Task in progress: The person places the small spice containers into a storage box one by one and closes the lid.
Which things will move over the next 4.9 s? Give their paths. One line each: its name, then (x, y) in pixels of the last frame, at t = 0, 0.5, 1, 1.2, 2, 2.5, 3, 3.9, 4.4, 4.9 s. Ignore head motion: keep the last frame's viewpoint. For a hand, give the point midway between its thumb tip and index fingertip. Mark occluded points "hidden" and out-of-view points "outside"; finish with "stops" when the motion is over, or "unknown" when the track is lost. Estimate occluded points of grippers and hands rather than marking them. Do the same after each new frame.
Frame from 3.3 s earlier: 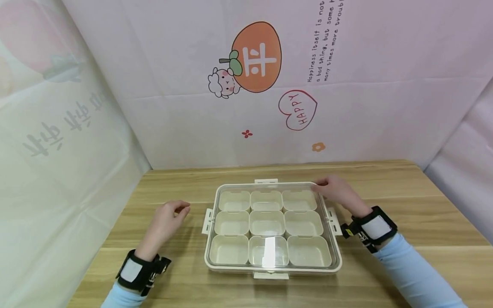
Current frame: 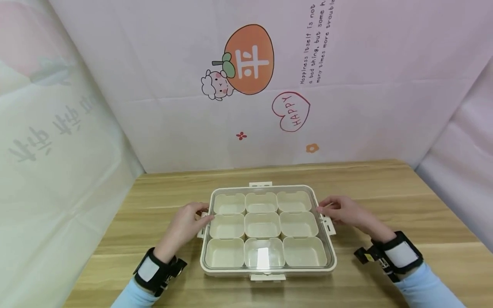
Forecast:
left hand: (217, 211) (217, 211) (222, 207) (221, 208) (224, 213) (223, 212) (223, 211) (238, 223) (262, 246) (275, 259)
right hand: (323, 208) (324, 208) (330, 205) (333, 206) (324, 213) (325, 213) (327, 211) (318, 189) (291, 190) (276, 186)

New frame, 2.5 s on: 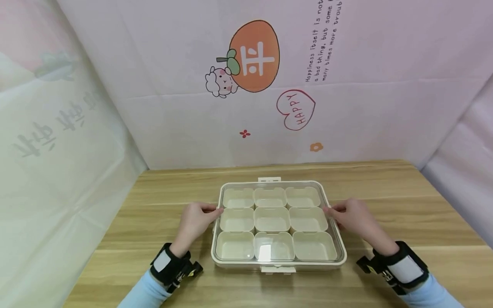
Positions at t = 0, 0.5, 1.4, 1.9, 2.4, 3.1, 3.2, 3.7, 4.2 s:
left hand: (226, 210) (227, 209) (242, 222) (266, 246) (279, 258) (286, 266) stops
right hand: (330, 212) (331, 211) (322, 189) (295, 189) (280, 185) stops

